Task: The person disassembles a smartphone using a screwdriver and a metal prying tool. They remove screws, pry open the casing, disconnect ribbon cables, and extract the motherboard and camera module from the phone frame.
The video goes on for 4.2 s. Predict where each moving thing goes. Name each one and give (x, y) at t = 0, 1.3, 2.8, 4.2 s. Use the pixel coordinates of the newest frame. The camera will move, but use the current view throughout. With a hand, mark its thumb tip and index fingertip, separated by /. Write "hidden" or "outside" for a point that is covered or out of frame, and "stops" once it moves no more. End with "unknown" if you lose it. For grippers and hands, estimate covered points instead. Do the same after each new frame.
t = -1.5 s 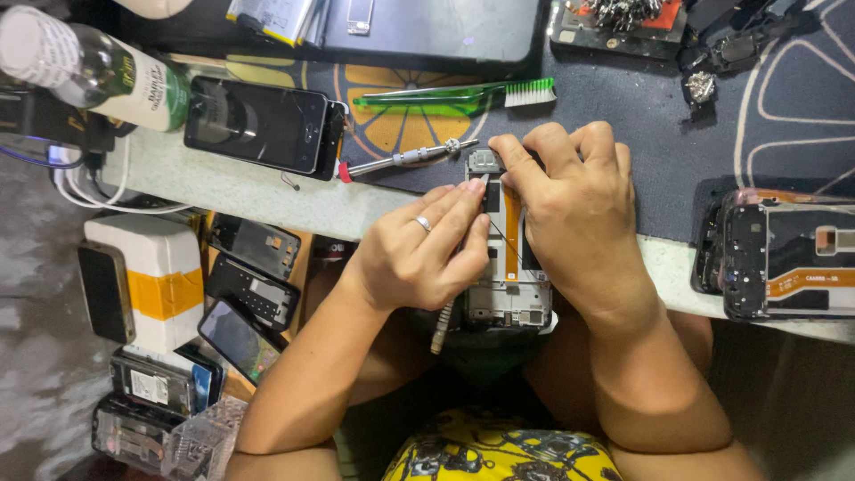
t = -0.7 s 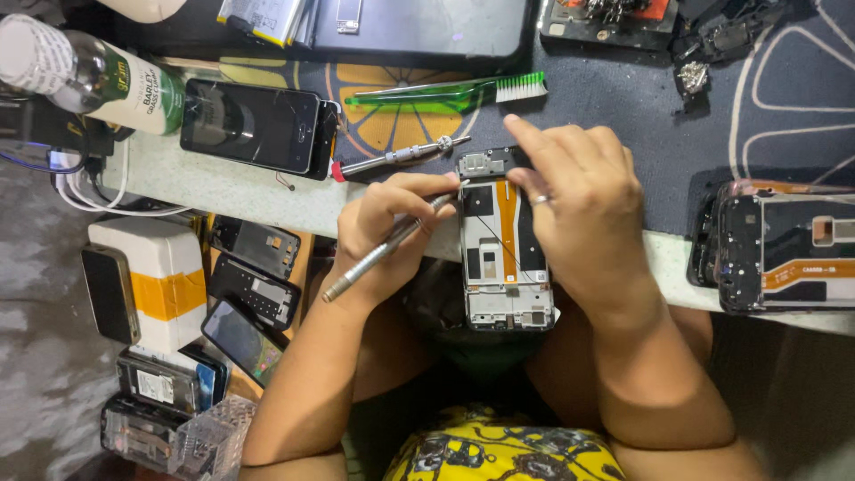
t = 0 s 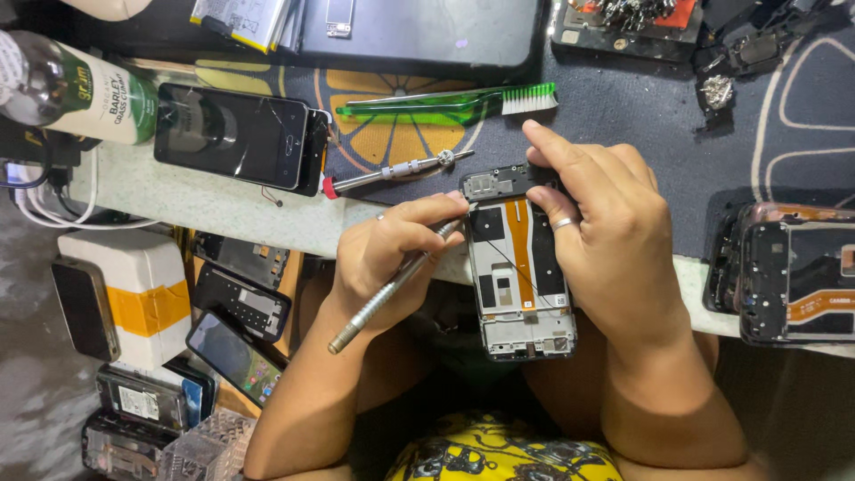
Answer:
metal prying tool: (398, 281) (402, 269) (454, 293) (434, 294)
left hand: (464, 236)/(430, 234) (466, 222)/(438, 222) (470, 279)/(465, 273) (457, 263)/(458, 239)
right hand: (537, 193)/(529, 127) (539, 189)/(521, 139) (506, 200)/(490, 164) (502, 199)/(493, 162)

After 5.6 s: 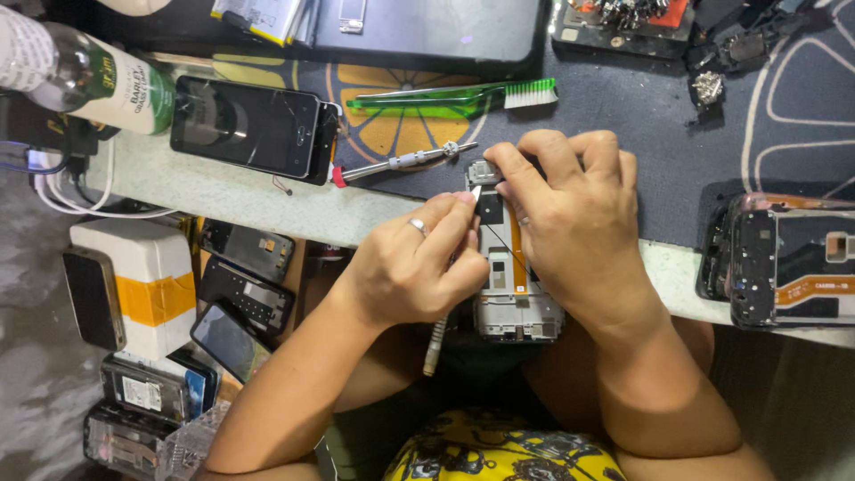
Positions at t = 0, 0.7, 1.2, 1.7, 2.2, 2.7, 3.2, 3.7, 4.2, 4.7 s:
opened smartphone frame with orange ribbon cable: (512, 254) (510, 246) (511, 238) (512, 235) (494, 246) (486, 244) stops
metal prying tool: (452, 281) (441, 282) (446, 274) (449, 272) (435, 278) (399, 241) (383, 253) (390, 272) (394, 267) (412, 276)
black loudspeaker module: (500, 172) (504, 166) (506, 161) (506, 162) (479, 161) stops
left hand: (471, 228)/(454, 247) (470, 229)/(464, 224) (470, 224)/(468, 216) (474, 223)/(471, 215) (481, 231)/(448, 225) (441, 215)/(411, 212) (428, 209)/(411, 197) (432, 233)/(412, 232) (439, 226)/(416, 228) (443, 222)/(433, 224)
right hand: (502, 187)/(493, 151) (558, 156)/(549, 121) (643, 162)/(598, 162) (623, 155)/(606, 164) (470, 219)/(464, 172) (474, 201)/(470, 153) (434, 278)/(459, 188) (452, 270)/(465, 182) (453, 271)/(465, 189) (459, 267)/(467, 191)

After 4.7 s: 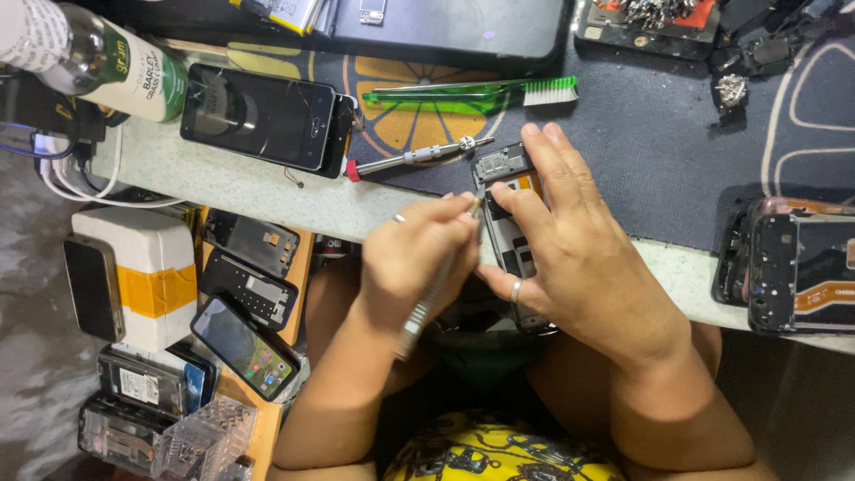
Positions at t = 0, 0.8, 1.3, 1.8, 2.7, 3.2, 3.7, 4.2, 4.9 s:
opened smartphone frame with orange ribbon cable: (514, 240) (515, 240) (516, 242) (516, 242) (516, 240) (517, 240) (524, 242) (540, 235) (556, 230)
metal prying tool: (441, 277) (461, 279) (463, 280) (465, 280) (463, 275) (466, 278) (456, 282) (461, 283) (463, 285)
black loudspeaker module: (509, 160) (507, 158) (510, 160) (509, 160) (509, 157) (510, 157) (516, 159) (526, 158) (535, 151)
left hand: (473, 221)/(465, 222) (486, 224)/(477, 216) (485, 240)/(477, 238) (490, 238)/(475, 243) (488, 244)/(474, 237) (493, 259)/(480, 245) (481, 243)/(479, 228) (489, 239)/(489, 228) (485, 237)/(489, 221)
right hand: (486, 268)/(501, 189) (490, 274)/(497, 183) (494, 277)/(499, 187) (495, 279)/(500, 187) (499, 282)/(501, 185) (505, 281)/(501, 184) (495, 281)/(512, 196) (504, 249)/(552, 167) (531, 277)/(570, 175)

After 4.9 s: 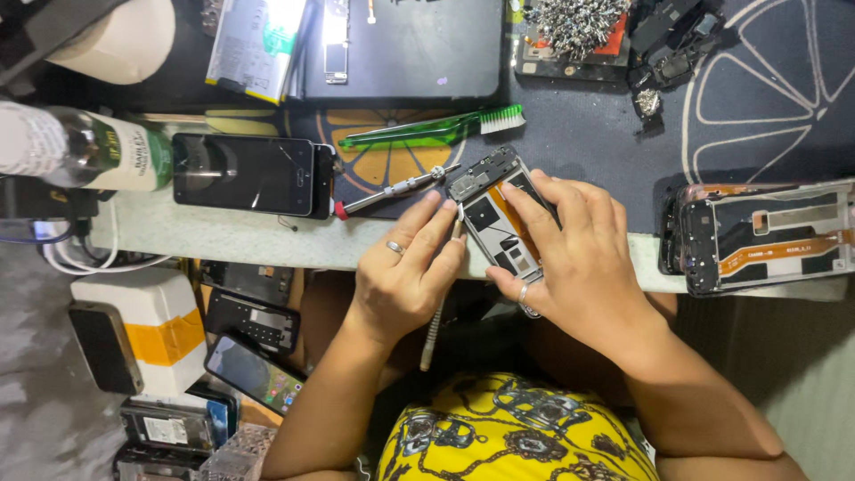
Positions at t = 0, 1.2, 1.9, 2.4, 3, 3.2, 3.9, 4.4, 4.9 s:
opened smartphone frame with orange ribbon cable: (510, 232) (531, 245) (557, 228) (565, 228) (561, 228) (556, 229) (558, 231) (559, 232) (569, 227)
metal prying tool: (444, 289) (426, 285) (421, 266) (406, 252) (431, 218) (432, 218) (435, 218) (451, 227) (477, 230)
black loudspeaker module: (484, 172) (491, 170) (505, 162) (504, 171) (507, 167) (504, 166) (505, 164) (507, 164) (517, 158)
left hand: (456, 247)/(456, 234) (460, 230)/(449, 232) (471, 220)/(452, 219) (466, 216)/(451, 210) (486, 184)/(477, 172) (494, 186)/(474, 178) (496, 184)/(477, 176) (506, 185)/(488, 179) (507, 194)/(500, 184)
right hand: (498, 272)/(512, 190) (565, 294)/(577, 251) (478, 252)/(602, 143) (483, 239)/(605, 136) (566, 136)/(493, 177) (570, 137)/(507, 171) (567, 133)/(495, 172) (571, 132)/(499, 177) (470, 229)/(573, 140)

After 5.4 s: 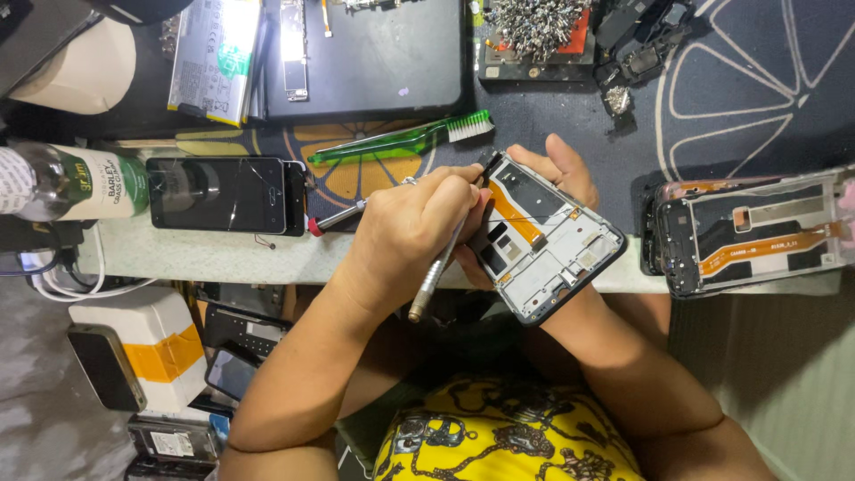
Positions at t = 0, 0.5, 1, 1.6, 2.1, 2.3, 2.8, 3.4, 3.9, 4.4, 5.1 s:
opened smartphone frame with orange ribbon cable: (542, 238) (542, 239) (508, 263) (485, 267) (479, 267) stops
metal prying tool: (448, 246) (439, 247) (450, 288) (452, 288) (442, 295) stops
black loudspeaker module: (486, 166) (485, 170) (473, 187) (462, 198) stops
left hand: (481, 196)/(463, 198) (473, 205)/(456, 205) (472, 259)/(462, 252) (472, 271)/(461, 257) (461, 257)/(448, 255) (455, 264)/(446, 257) (459, 255)/(451, 253) (460, 251)/(452, 253) (461, 253)/(456, 253) (461, 242)/(452, 246) (460, 246)/(448, 253)
right hand: (445, 243)/(545, 143) (447, 256)/(522, 159) (519, 297)/(513, 249) (495, 212)/(479, 183) (491, 204)/(476, 182) (494, 201)/(478, 178) (496, 206)/(478, 177) (494, 209)/(480, 177) (490, 208)/(479, 177) (497, 216)/(484, 176) (482, 206)/(473, 180)

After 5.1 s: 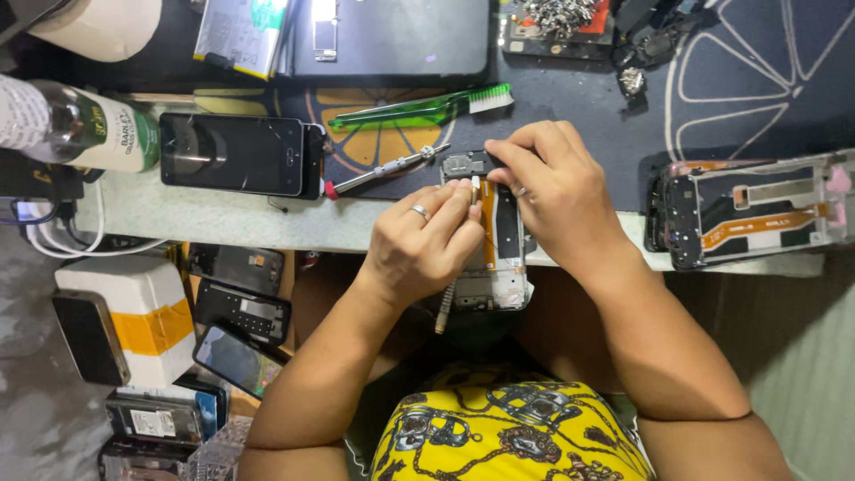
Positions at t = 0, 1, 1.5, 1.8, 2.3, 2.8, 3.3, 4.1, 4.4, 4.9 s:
opened smartphone frame with orange ribbon cable: (489, 232) (488, 231) (487, 231) (486, 225) (481, 220) stops
metal prying tool: (458, 255) (456, 258) (443, 252) (405, 238) (440, 200) (442, 201) (441, 199) (338, 314) hidden hidden
black loudspeaker module: (477, 163) (475, 162) (480, 161) (484, 153) (485, 146) (485, 144) (506, 122) (504, 130) stops
left hand: (476, 210)/(464, 216) (471, 215)/(461, 221) (464, 208)/(458, 200) (447, 190)/(436, 169) (457, 169)/(445, 154) (458, 166)/(445, 158) (460, 166)/(445, 149) (426, 274)/(413, 269) (483, 356)/(473, 352) (539, 376)/(527, 369)
right hand: (497, 173)/(492, 143) (500, 170)/(495, 145) (500, 169)/(496, 144) (505, 164)/(502, 119) (502, 166)/(503, 130) (494, 160)/(503, 128) (520, 138)/(530, 131) (515, 157)/(531, 118) (515, 161)/(531, 122) (514, 156)/(529, 125)

